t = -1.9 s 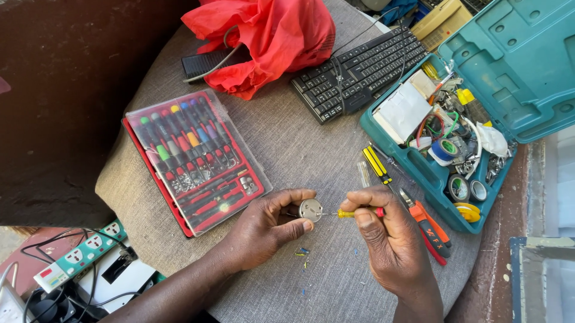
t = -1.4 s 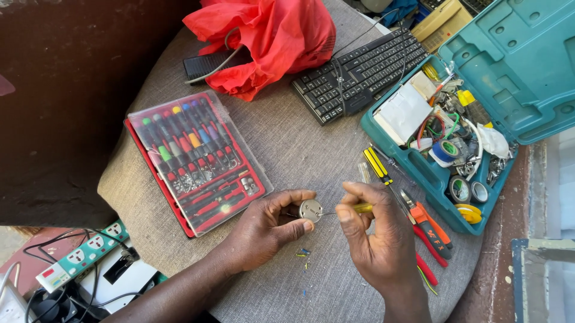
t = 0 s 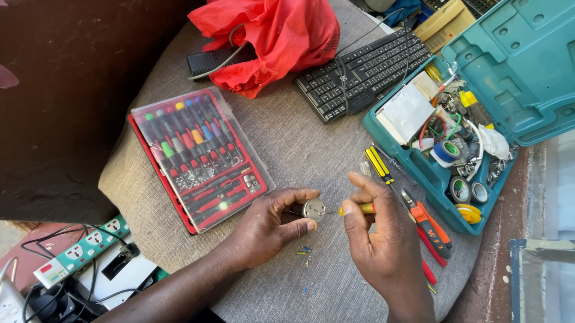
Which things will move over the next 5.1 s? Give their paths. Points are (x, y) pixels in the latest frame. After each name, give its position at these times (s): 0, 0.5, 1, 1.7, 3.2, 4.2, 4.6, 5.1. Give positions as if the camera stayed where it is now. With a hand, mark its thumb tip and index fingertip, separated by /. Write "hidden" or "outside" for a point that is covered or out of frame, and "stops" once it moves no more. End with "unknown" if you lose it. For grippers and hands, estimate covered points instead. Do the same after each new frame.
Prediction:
right hand: (349, 206)/(355, 175) (333, 209)/(357, 177) (348, 213)/(356, 178) (346, 212)/(358, 179) (344, 216)/(349, 188) (337, 211)/(346, 186) (334, 205)/(349, 180) (335, 199)/(353, 172)

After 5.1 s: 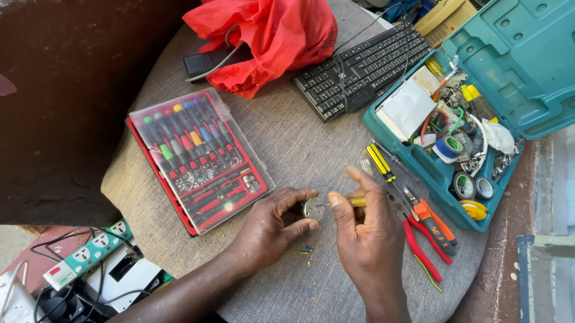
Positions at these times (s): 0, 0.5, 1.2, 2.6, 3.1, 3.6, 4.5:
small yellow screwdriver with red cap: (355, 202) (380, 210) (361, 223) hidden hidden hidden (276, 180)
left hand: (317, 225)/(320, 196) (312, 214)/(313, 182) (316, 222)/(312, 190) (319, 220)/(319, 199) (329, 212)/(330, 200) (319, 222)/(328, 213) (153, 164)/(145, 158)
right hand: (333, 197)/(351, 169) (378, 201)/(395, 188) (364, 210)/(361, 187) (502, 147)/(479, 198) unknown

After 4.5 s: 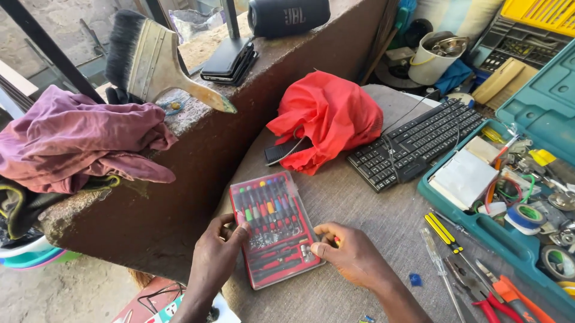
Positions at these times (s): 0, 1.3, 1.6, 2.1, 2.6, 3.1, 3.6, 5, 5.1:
red screwdriver set case with clear lid: (274, 228) (262, 186) (265, 181) (256, 204) (286, 210) (282, 195) (285, 200) (282, 196) (282, 196)
black wired keyboard: (416, 142) (416, 142) (416, 142) (416, 142) (416, 142) (416, 142) (422, 138) outside outside
left hand: (245, 223)/(239, 219) (246, 167)/(249, 157) (253, 161)/(255, 151) (232, 182)/(239, 172) (270, 186)/(278, 175) (270, 176)/(265, 162) (269, 192)/(259, 170) (314, 322)/(322, 316) unknown
right hand: (312, 246)/(313, 234) (326, 126)/(338, 131) (341, 126)/(346, 129) (310, 194)/(342, 172) (304, 216)/(299, 216) (378, 182)/(379, 204) (395, 163)/(394, 175) outside outside

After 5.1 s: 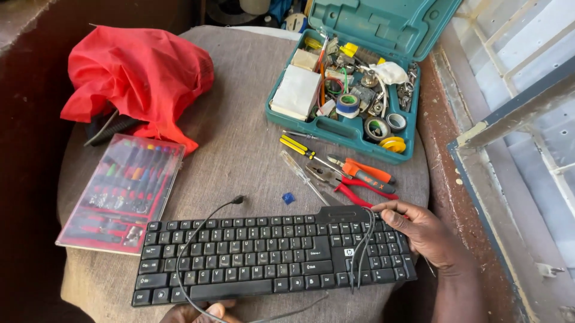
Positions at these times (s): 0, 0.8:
right hand: (385, 213)/(371, 211) (386, 217)/(391, 223)

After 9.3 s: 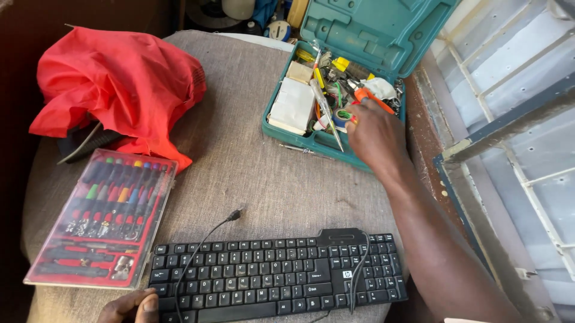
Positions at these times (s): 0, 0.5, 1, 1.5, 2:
small yellow screwdriver with red cap: (353, 119) (347, 102) (341, 83) (420, 219) hidden
right hand: (348, 125)/(347, 108) (291, 146)/(287, 160) (340, 82)/(337, 72) (406, 212)/(406, 214) (453, 218)/(414, 215)

